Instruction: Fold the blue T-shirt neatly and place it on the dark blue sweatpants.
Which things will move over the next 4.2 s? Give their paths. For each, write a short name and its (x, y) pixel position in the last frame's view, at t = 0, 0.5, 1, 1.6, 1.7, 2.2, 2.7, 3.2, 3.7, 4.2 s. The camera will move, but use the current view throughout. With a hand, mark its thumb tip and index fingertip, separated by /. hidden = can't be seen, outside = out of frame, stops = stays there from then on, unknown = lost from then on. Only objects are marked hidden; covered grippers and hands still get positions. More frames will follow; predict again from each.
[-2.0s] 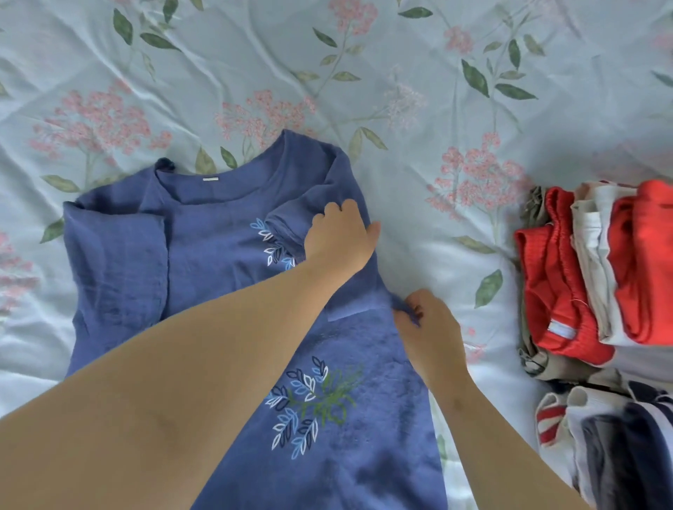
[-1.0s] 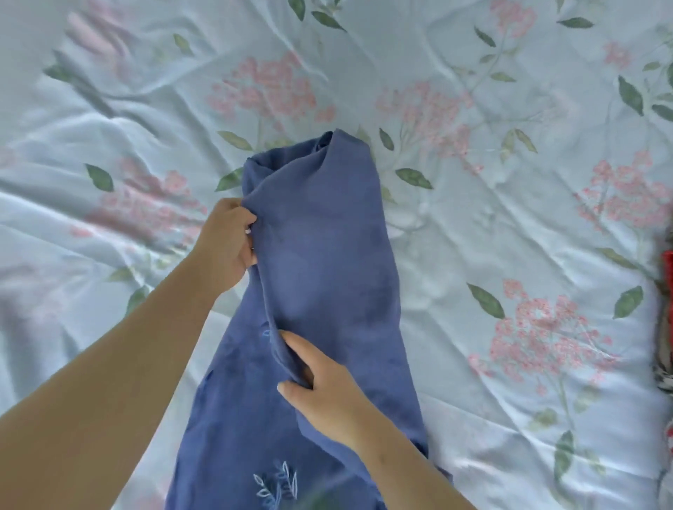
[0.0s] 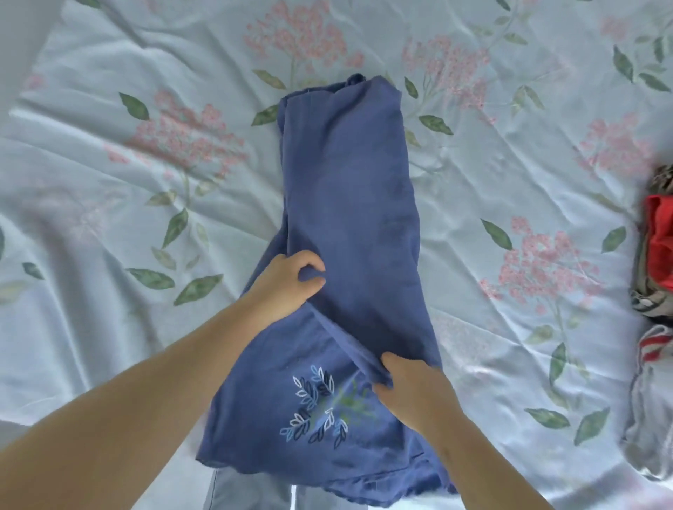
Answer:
blue T-shirt: (342, 289) (329, 301) (332, 295) (331, 293) (330, 292) (339, 303) (342, 417) (356, 318) (351, 212) (349, 209)
left hand: (322, 277)/(323, 274) (254, 356)/(237, 332) (259, 397)/(247, 389) (230, 401)/(223, 400) (219, 404)/(220, 398) (239, 394)/(242, 396) outside/(225, 497) (252, 336)/(223, 357) (282, 148)/(255, 140) (302, 201)/(285, 211)
right hand: (375, 370)/(394, 380) (265, 450)/(268, 421) (389, 437)/(400, 417) (372, 430)/(381, 442) (383, 437)/(392, 445) (396, 435)/(394, 427) outside (460, 375)/(464, 356) (453, 164)/(464, 159) (394, 214)/(406, 230)

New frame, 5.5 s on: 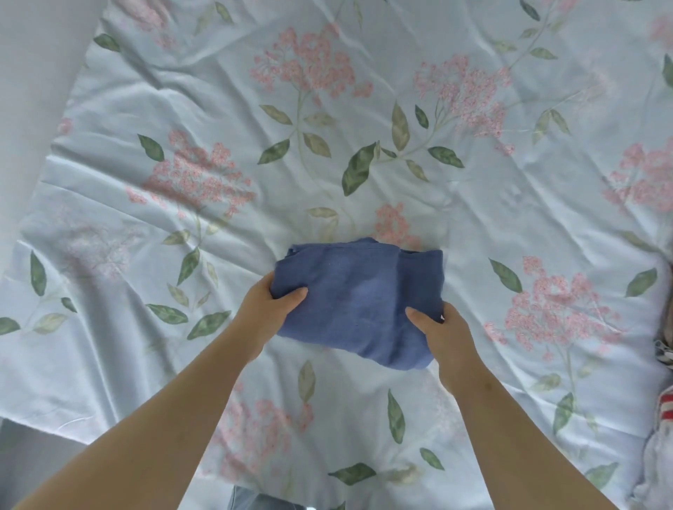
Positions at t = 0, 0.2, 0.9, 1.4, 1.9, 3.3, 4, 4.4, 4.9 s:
blue T-shirt: (357, 302) (363, 307) (399, 364) hidden hidden outside outside outside outside
clothes stack with dark blue sweatpants: (660, 452) (660, 452) (660, 452) (660, 452) (660, 452) (660, 452) outside outside outside
left hand: (306, 286)/(302, 270) (295, 289)/(293, 279) (280, 261)/(279, 271) unknown
right hand: (407, 309)/(414, 309) (421, 326)/(430, 332) (530, 296)/(515, 305) outside unknown

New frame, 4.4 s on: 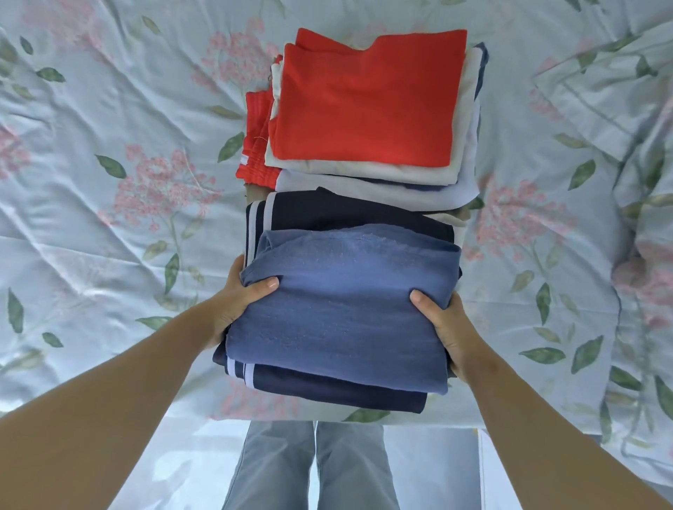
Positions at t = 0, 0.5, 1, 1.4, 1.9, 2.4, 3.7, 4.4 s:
blue T-shirt: (345, 307) (346, 309) (345, 316) (189, 375) outside outside outside outside
clothes stack with dark blue sweatpants: (342, 303) (341, 305) (342, 312) (200, 371) outside outside outside outside
left hand: (286, 283)/(263, 249) (284, 284)/(265, 251) (262, 286)/(258, 253) outside/(44, 312) unknown
right hand: (402, 288)/(419, 276) (409, 291)/(417, 278) (409, 298)/(411, 269) (257, 337)/(282, 270) outside outside outside outside

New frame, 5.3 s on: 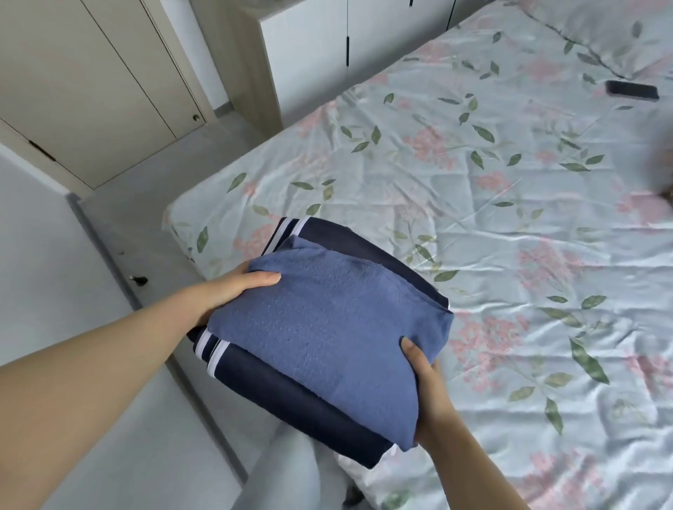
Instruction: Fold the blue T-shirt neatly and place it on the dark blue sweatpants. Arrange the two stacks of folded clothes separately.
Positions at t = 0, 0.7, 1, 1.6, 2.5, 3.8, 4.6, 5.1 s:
blue T-shirt: (336, 331) (319, 258) stops
clothes stack with dark blue sweatpants: (326, 342) (316, 274) (316, 278) (322, 259) stops
left hand: (293, 277)/(287, 267) (306, 224)/(306, 222) (304, 227)/(300, 220) (345, 261)/(364, 232) outside outside outside outside
right hand: (395, 342)/(395, 332) (354, 276)/(363, 283) (352, 279)/(365, 295) (384, 304)/(428, 291) outside outside outside outside

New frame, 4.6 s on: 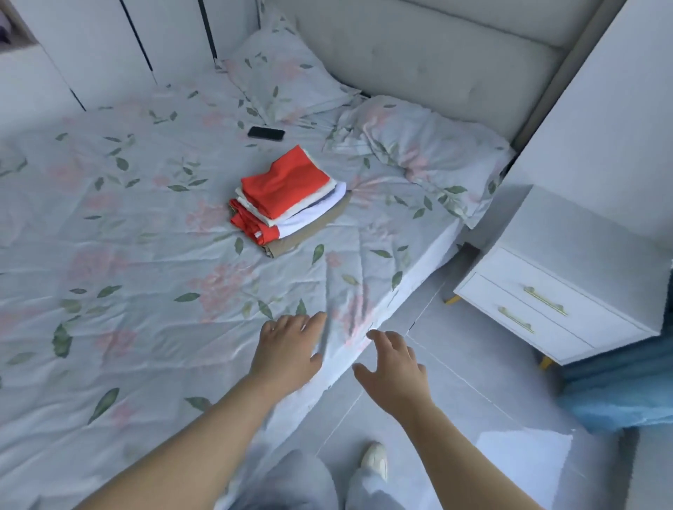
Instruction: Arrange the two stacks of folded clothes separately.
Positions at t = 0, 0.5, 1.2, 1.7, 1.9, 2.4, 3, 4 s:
clothes stack with red top: (289, 195) (289, 195) (289, 195) (291, 197) (292, 199) (292, 194) (270, 212) outside
left hand: (318, 345)/(321, 307) (317, 252)/(308, 227) (279, 181)/(263, 190) (269, 202)/(239, 226) (269, 202)/(242, 227) (269, 192)/(259, 215) (246, 212)/(234, 242) outside
right hand: (356, 358)/(368, 326) (356, 254)/(358, 235) (323, 172)/(327, 171) (297, 171)/(316, 172) (301, 172)/(314, 171) (301, 170)/(306, 175) (281, 182)/(276, 189) outside

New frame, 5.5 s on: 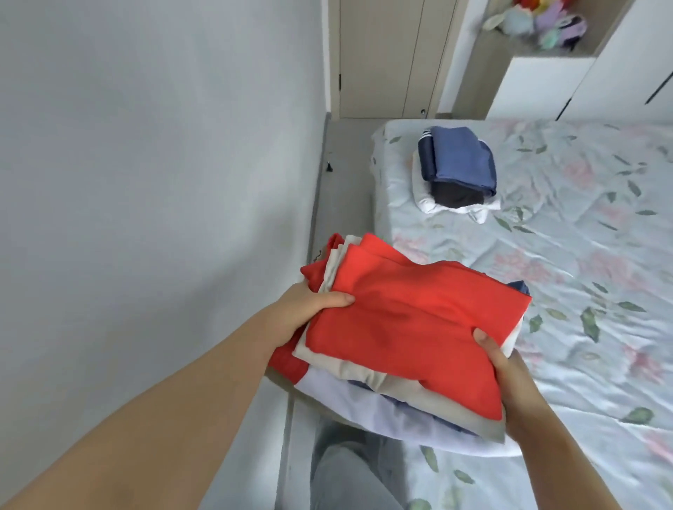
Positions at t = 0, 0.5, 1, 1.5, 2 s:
clothes stack with red top: (410, 336) (456, 220) (498, 213) (483, 255) (485, 254)
left hand: (359, 297)/(345, 290) (428, 185)/(424, 187) (496, 173)/(499, 184) (475, 228)/(474, 220) (480, 258)/(494, 255)
right hand: (472, 333)/(458, 322) (501, 221)/(499, 245) (516, 234)/(531, 249) (492, 272)/(512, 300) (479, 264)/(494, 276)

